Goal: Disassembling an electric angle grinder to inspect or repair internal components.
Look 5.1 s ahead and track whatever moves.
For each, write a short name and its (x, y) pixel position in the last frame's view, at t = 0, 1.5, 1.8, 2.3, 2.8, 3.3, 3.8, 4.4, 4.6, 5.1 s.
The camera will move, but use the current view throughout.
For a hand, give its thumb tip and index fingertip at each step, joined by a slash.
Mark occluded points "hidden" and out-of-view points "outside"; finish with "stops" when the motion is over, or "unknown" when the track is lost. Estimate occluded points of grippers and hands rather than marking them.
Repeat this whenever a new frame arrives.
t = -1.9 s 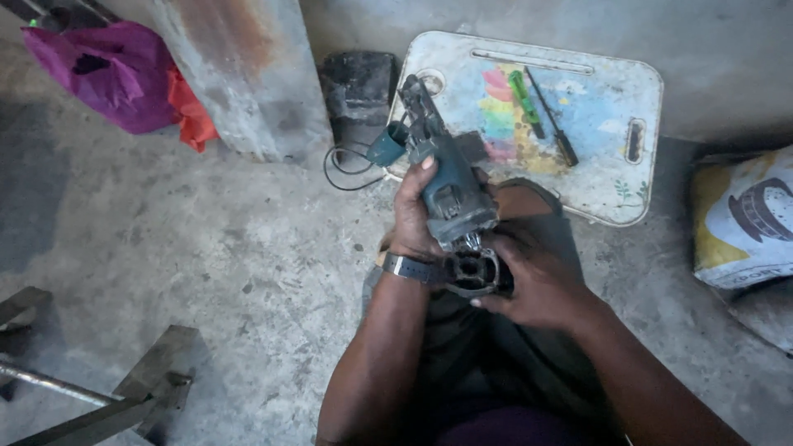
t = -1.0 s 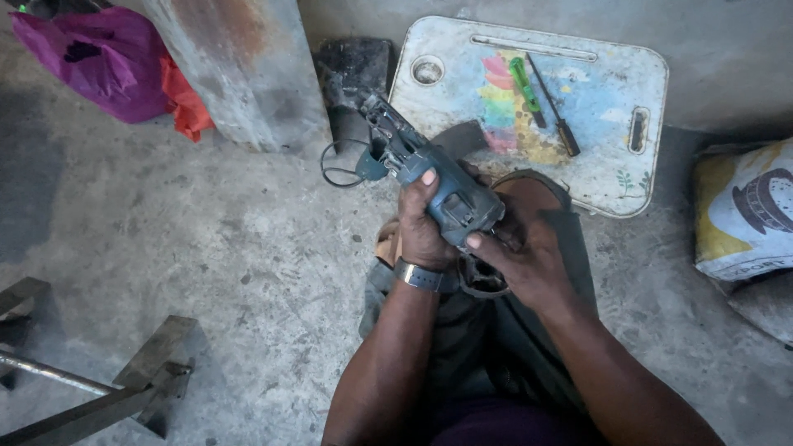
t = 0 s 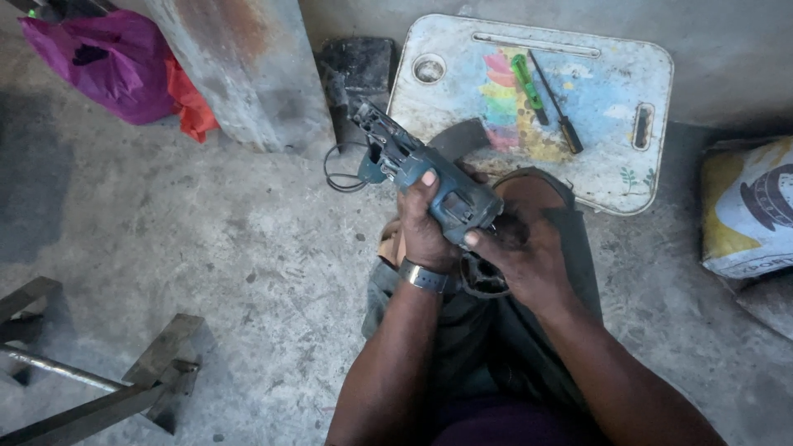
teal angle grinder motor body: (436, 181) (403, 187) (393, 126) (375, 38) (363, 53) (344, 45) (333, 47) stops
gray metal grinder gear head: (483, 275) (508, 284) (526, 186) (490, 63) (459, 59) (435, 51) (450, 83) (442, 111) (443, 112) (447, 118)
left hand: (433, 176)/(457, 161) (384, 166)/(406, 165) (362, 79)/(396, 89) outside/(372, 4) (326, 16)/(349, 9) (330, 24)/(347, 22) (317, 20)/(340, 18) (317, 24)/(344, 21) stops
right hand: (461, 237)/(479, 207) (495, 330)/(510, 246) (502, 236)/(510, 154) (507, 58)/(495, 46) (488, 76)/(461, 70) (446, 123)/(457, 53) (448, 124)/(477, 81) (456, 166)/(464, 97) (453, 163)/(461, 96) (458, 173)/(466, 97)

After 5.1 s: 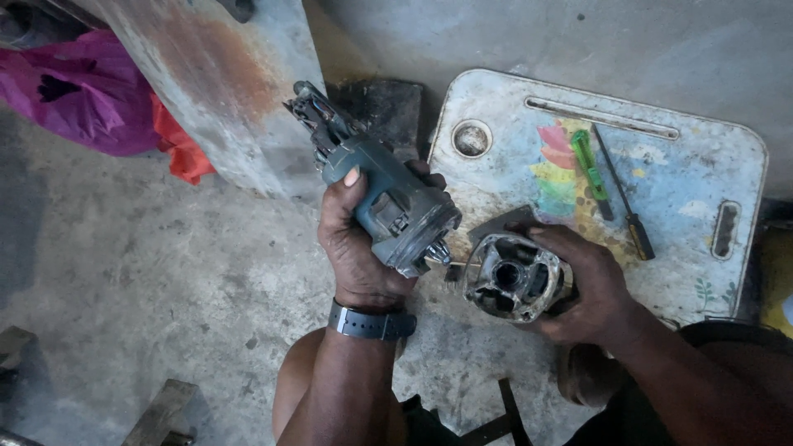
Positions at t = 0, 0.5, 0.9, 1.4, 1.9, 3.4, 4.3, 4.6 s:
teal angle grinder motor body: (378, 188) (382, 190) (404, 186) (422, 193) (431, 191) (435, 188) (441, 206) (429, 203)
gray metal grinder gear head: (515, 276) (516, 269) (514, 263) (504, 275) (503, 275) (517, 259) (542, 269) (529, 258)
left hand: (358, 178)/(395, 156) (362, 175)/(394, 155) (386, 166)/(402, 155) (433, 168)/(424, 166) (461, 169)/(438, 169) (464, 180)/(448, 181) (484, 215)/(442, 186) (462, 196)/(418, 184)
right hand: (516, 321)/(532, 232) (522, 319)/(511, 220) (551, 242)/(499, 242) (526, 255)/(494, 269) (520, 255)/(491, 267) (529, 223)/(504, 228) (556, 232)/(532, 227) (498, 307)/(512, 194)

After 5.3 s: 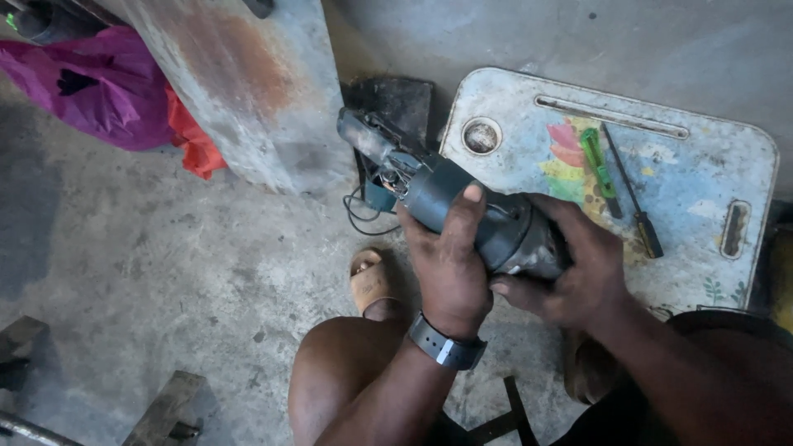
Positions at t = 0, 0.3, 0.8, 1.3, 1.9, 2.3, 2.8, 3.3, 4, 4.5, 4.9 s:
teal angle grinder motor body: (444, 196) (442, 198) (442, 193) (440, 192) (397, 166) (410, 166) (418, 169) (419, 172) (412, 159) (409, 159) (394, 175)
gray metal grinder gear head: (539, 248) (539, 250) (539, 245) (539, 252) (514, 194) (503, 186) (520, 199) (519, 200) hidden hidden hidden
left hand: (475, 186)/(436, 183) (476, 181)/(438, 174) (468, 181)/(435, 179) (458, 170)/(431, 168) (372, 119)/(397, 112) (386, 133)/(404, 128) (405, 140)/(421, 136) (405, 136)/(416, 140) (429, 144)/(409, 147) (419, 139)/(400, 144) (412, 189)/(404, 149)
right hand: (494, 277)/(526, 196) (492, 278)/(522, 194) (496, 276)/(525, 193) (493, 278)/(541, 185) (501, 219)/(529, 162) (492, 202)/(514, 164) (515, 222)/(538, 182) (516, 230)/(537, 183) (470, 214)/(489, 147) (470, 209)/(495, 154) (450, 284)/(504, 181)

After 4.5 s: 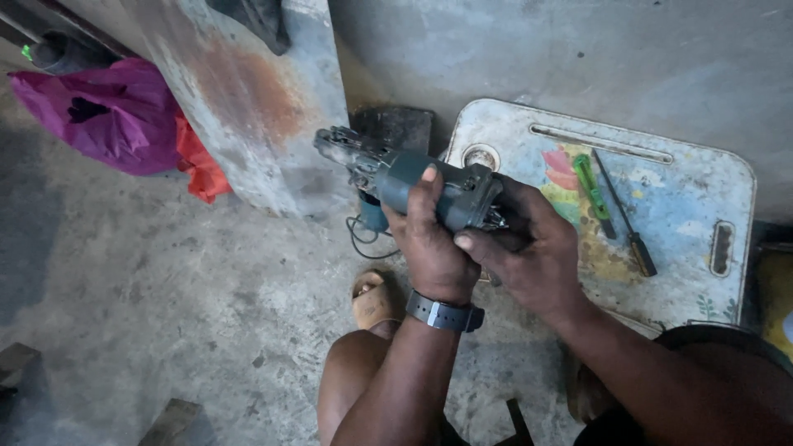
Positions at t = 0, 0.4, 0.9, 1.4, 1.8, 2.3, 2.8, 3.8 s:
teal angle grinder motor body: (416, 182) (406, 197) (394, 205) (410, 200) (421, 200) (430, 212) (467, 210) (490, 248)
left hand: (427, 164)/(408, 168) (427, 211)/(415, 173) (420, 249)/(439, 183) (424, 189)/(404, 173) (443, 202)/(408, 179) (427, 200)/(432, 184) (430, 220)/(472, 205) (503, 259)/(473, 171)
right hand: (474, 229)/(496, 177) (458, 300)/(507, 202) (451, 332)/(501, 235) (469, 277)/(515, 175) (503, 239)/(506, 183) (496, 272)/(517, 158) (515, 251)/(533, 141) (587, 131)/(580, 116)

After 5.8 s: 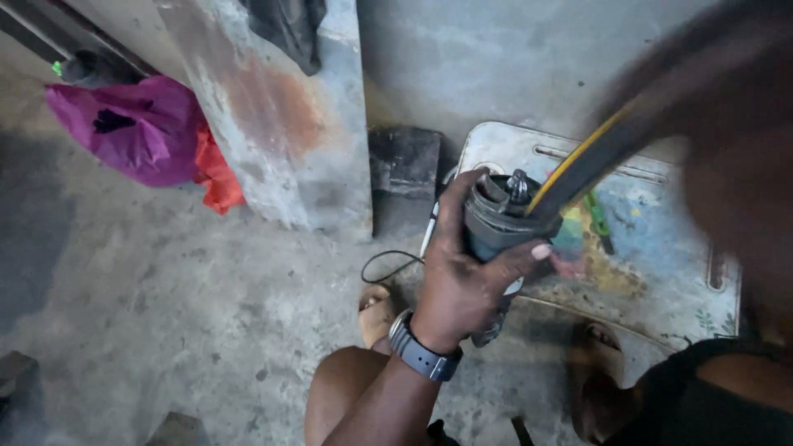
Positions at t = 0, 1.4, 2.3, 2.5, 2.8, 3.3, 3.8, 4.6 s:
teal angle grinder motor body: (506, 235) (532, 249) (527, 280) (510, 284) (499, 288) (500, 284) (503, 299) (481, 280)
black and yellow screwdriver: (589, 161) (608, 161) (645, 184) (631, 213) (596, 220) (560, 183) (621, 193) (536, 209)
left hand: (542, 253)/(486, 178) (570, 280)/(509, 195) (546, 287)/(511, 201) (500, 272)/(502, 199) (465, 251)/(501, 196) (476, 241)/(503, 194) (470, 239)/(515, 214) (413, 216)/(456, 202)
right hand: (713, 48)/(680, 55) outside/(659, 98) (762, 24)/(708, 50) (723, 41)/(663, 91) (717, 61)/(667, 60) (543, 7)/(502, 91) (650, 114)/(655, 131) (490, 333)/(499, 278)

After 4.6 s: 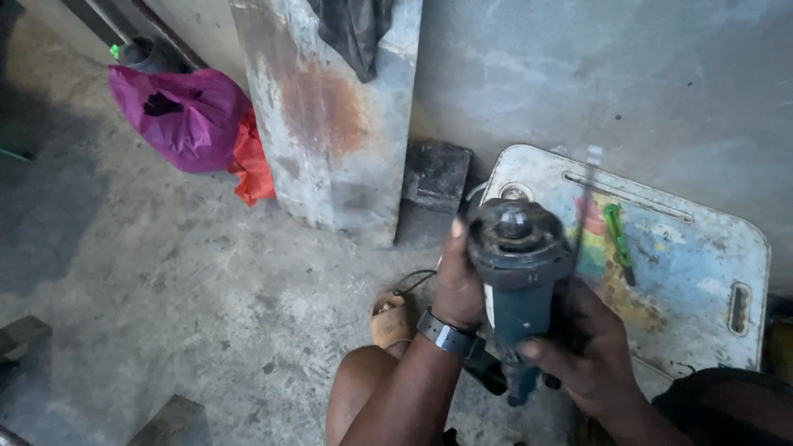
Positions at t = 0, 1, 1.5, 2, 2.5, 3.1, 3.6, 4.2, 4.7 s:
teal angle grinder motor body: (520, 285) (521, 284) (528, 286) (538, 287) (533, 292) (424, 220) (462, 233) (547, 263) (575, 274)
black and yellow screwdriver: (582, 223) (646, 257) (632, 165) (594, 194) (597, 207) (590, 235) (621, 223) stops
left hand: (463, 217)/(505, 208) (477, 227)/(542, 199) (489, 230)/(538, 206) (507, 228)/(549, 208) (503, 240)/(543, 223) (363, 168)/(417, 162) (415, 168)/(461, 180) (585, 292)/(515, 201) (599, 330)/(583, 255)
right hand: (523, 338)/(534, 287) (756, 135)/(723, 155) outside/(710, 44) (645, 13)/(595, 119) (706, 35)/(621, 112) (592, 271)/(593, 262) (550, 265)/(543, 255) (533, 337)/(522, 319) (592, 286)/(573, 249)

